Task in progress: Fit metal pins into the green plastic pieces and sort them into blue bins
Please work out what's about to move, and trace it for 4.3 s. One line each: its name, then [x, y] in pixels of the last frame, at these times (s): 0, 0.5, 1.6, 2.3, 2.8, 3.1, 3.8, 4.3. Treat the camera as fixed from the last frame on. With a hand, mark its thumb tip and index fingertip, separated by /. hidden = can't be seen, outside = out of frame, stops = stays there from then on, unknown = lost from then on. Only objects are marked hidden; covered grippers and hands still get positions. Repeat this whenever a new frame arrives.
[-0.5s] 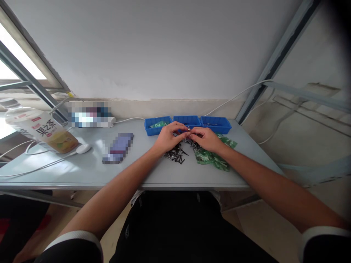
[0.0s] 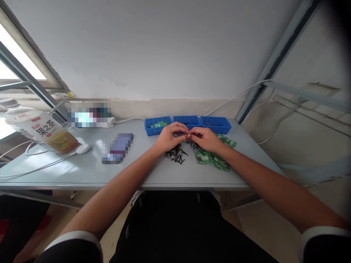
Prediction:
pile of dark metal pins: [178, 153] [178, 153] [178, 153] [178, 153] [175, 152] [175, 149] [184, 142] [186, 143]
left hand: [189, 136]/[189, 134] [189, 135]/[188, 133] [184, 143]/[185, 143] [182, 140]/[184, 139] [175, 133]/[180, 132] [171, 130]/[179, 129] [180, 133]/[184, 131] [185, 134]/[188, 134]
right hand: [188, 136]/[186, 137] [188, 136]/[187, 139] [189, 139]/[188, 137] [189, 140]/[186, 139] [181, 155]/[176, 146] [179, 160]/[170, 155] [189, 135]/[187, 135] [189, 135]/[188, 134]

